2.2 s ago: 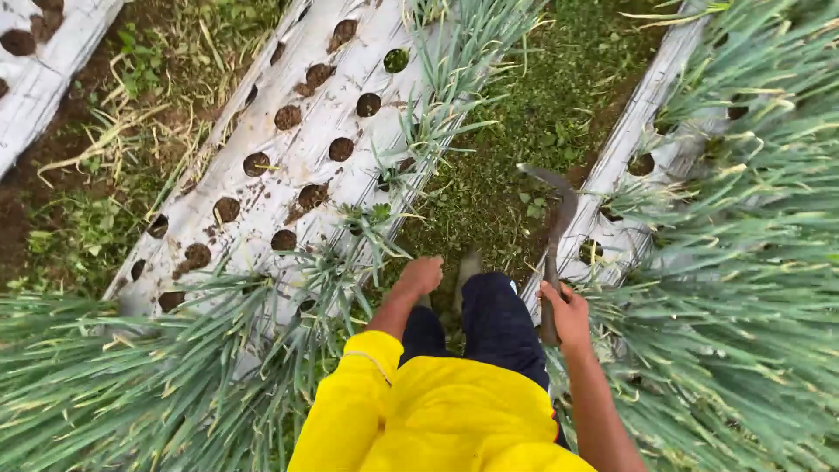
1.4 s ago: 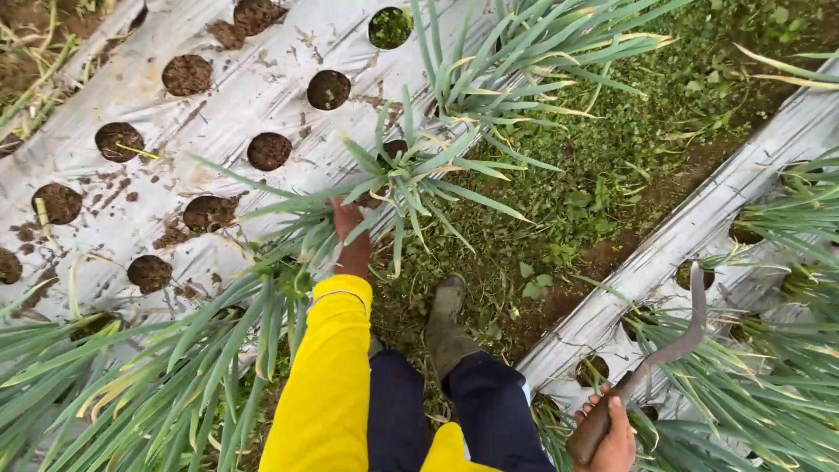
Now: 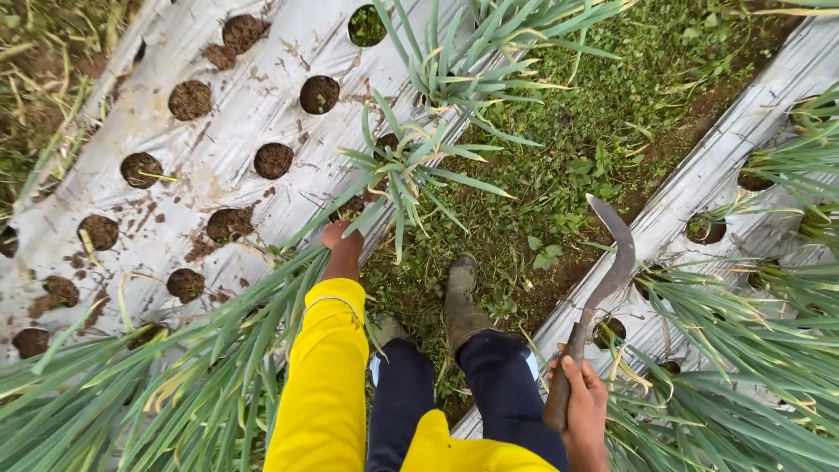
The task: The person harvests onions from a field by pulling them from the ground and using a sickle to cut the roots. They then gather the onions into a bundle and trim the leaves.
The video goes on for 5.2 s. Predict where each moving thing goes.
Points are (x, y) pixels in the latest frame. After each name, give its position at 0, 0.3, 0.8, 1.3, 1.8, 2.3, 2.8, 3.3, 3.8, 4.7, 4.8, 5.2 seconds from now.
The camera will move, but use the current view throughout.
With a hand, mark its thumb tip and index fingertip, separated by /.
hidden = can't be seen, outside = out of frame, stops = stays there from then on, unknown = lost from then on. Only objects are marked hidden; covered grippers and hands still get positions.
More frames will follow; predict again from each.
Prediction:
curved sickle with wooden handle: (596, 296) (562, 317) (506, 398) outside outside outside outside outside outside outside outside outside
bunch of green onions: (299, 269) (281, 277) (259, 298) (208, 367) (128, 340) (121, 292) (111, 299) (181, 380) (303, 425) (191, 390) (191, 386) (208, 390)
left hand: (352, 235)/(350, 237) (334, 249)/(328, 240) (233, 359)/(199, 304) outside outside outside outside outside outside outside outside outside
right hand: (567, 359)/(558, 349) (543, 389)/(534, 377) outside outside outside outside outside outside outside outside outside outside

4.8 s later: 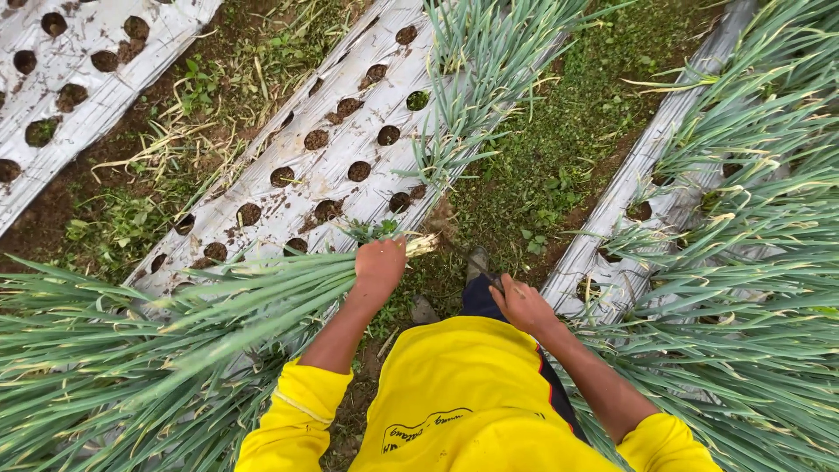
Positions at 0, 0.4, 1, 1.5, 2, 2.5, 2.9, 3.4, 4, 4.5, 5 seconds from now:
curved sickle with wooden handle: (472, 260) (482, 254) (499, 260) (469, 243) (436, 260) (458, 240) (456, 258) (411, 277) (413, 265) (468, 239) (485, 257)
bunch of green onions: (317, 279) (326, 286) (373, 292) (363, 276) (361, 278) (357, 278) (364, 287) stops
left hand: (398, 257)/(398, 242) (408, 259)/(398, 242) (421, 274)/(395, 243) (396, 257)/(383, 224) (402, 253)/(386, 235) (388, 246)/(382, 250) (401, 255)/(398, 264) (402, 255)/(402, 259) (404, 259)/(414, 266) (408, 253)/(397, 257) (408, 242)/(404, 253)
right hand: (495, 288)/(500, 285) (490, 277)/(502, 270) (500, 279)/(499, 284) (490, 273)/(496, 271) (470, 279)/(476, 273) (476, 273)/(481, 269) (467, 276)/(475, 270) (450, 287)/(456, 279) (453, 284)/(458, 277) (479, 266)/(492, 255) (490, 271)/(493, 285)

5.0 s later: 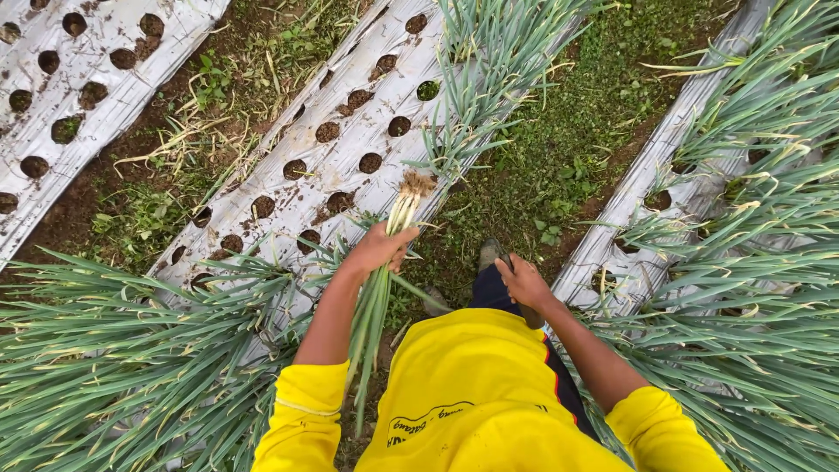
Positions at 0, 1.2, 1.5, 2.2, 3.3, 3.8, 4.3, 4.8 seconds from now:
curved sickle with wooden handle: (496, 245) (456, 243) (489, 250) (484, 247) (480, 256) (417, 224) (353, 174) (369, 185)
bunch of green onions: (378, 275) (332, 282) (332, 283) (342, 300) (364, 290) (334, 358) (336, 414) (322, 376)
left hand: (416, 230)/(413, 241) (401, 247)/(398, 222) (405, 246)/(398, 220) (417, 245)/(407, 220) (388, 256)/(391, 241) (366, 319)/(354, 304) (365, 355)/(348, 341) (385, 318)/(383, 302)
right hand: (501, 259)/(504, 274) (485, 267)/(490, 263) (500, 265)/(513, 258) (492, 257)/(507, 246) (476, 263)/(486, 257) (448, 252)/(450, 240) (385, 199)/(392, 179) (421, 225)/(421, 221)

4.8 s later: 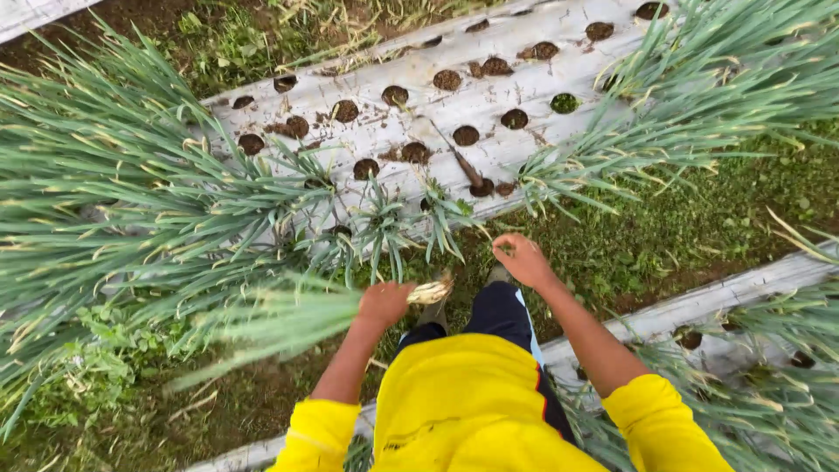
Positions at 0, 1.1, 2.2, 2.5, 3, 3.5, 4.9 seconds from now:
bunch of green onions: (321, 315) (446, 191) (465, 187) (461, 185) (475, 192) (457, 193) (419, 183)
left hand: (405, 300)/(411, 284) (412, 247)/(435, 242) (474, 275)/(457, 237) (451, 261)/(446, 233) (465, 264)/(458, 234) (476, 265)/(447, 227) (442, 228)/(410, 212)
right hand: (496, 247)/(495, 241) (462, 298)/(456, 273) (496, 253)/(495, 248) (513, 246)/(507, 245) (522, 246)/(516, 243) (491, 262)/(504, 248) (481, 289)/(480, 285)

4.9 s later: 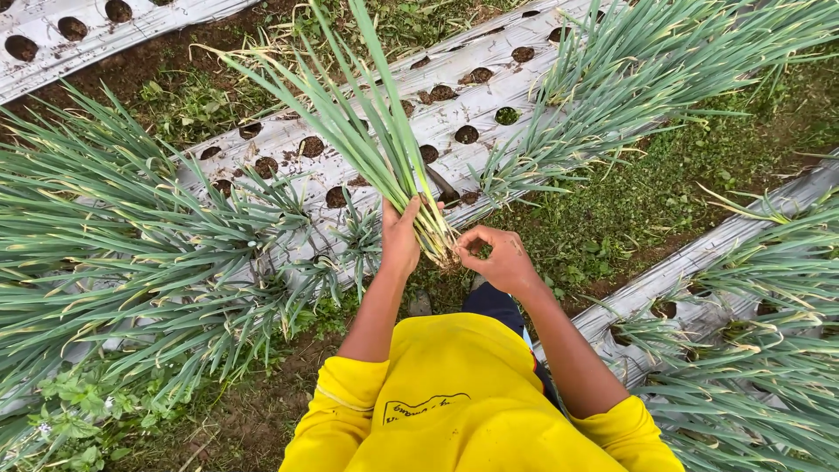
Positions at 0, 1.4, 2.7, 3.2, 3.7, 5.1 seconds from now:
bunch of green onions: (391, 168) (406, 178) (424, 168) (418, 171) (431, 174) (593, 188)
left hand: (417, 201)/(386, 200) (429, 225)/(413, 213) (440, 220)/(423, 191) (446, 228)/(432, 199) (449, 236)/(440, 206) (576, 263)/(564, 219)
right hand: (462, 247)/(460, 245) (456, 231)/(447, 222) (455, 232)/(460, 208) (468, 224)/(482, 208) (465, 218)/(477, 205) (604, 240)/(612, 232)

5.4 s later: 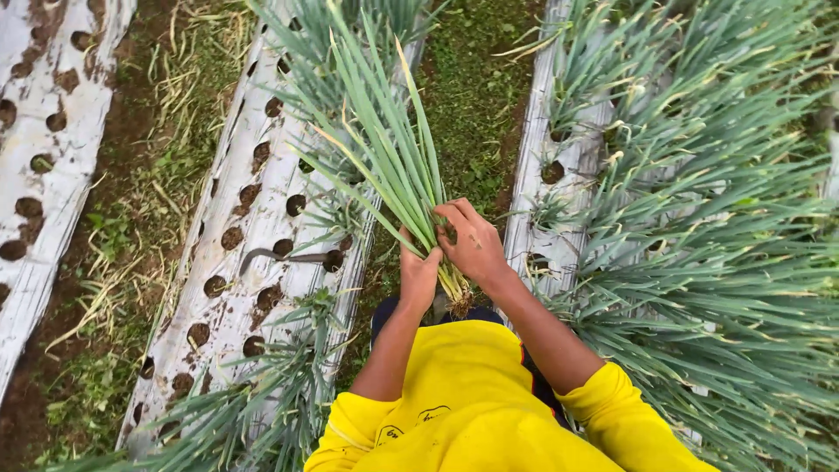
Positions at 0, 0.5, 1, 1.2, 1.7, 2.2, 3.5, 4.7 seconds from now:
bunch of green onions: (406, 190) (455, 170) (393, 178) (392, 183) (357, 180) (332, 205) (324, 215) (323, 218)
left hand: (445, 252)/(407, 223) (466, 244)/(436, 203) (419, 233)/(392, 212) (417, 239)/(391, 218) (394, 231)/(364, 220) (367, 224)/(353, 216) (389, 241)/(363, 221) (385, 242)/(369, 232)
right hand: (441, 229)/(436, 208) (467, 220)/(468, 199) (441, 226)/(436, 221) (444, 235)/(436, 231) (449, 287)/(445, 290) (482, 290)/(480, 296) (414, 259)/(408, 252) (422, 262)/(416, 255)

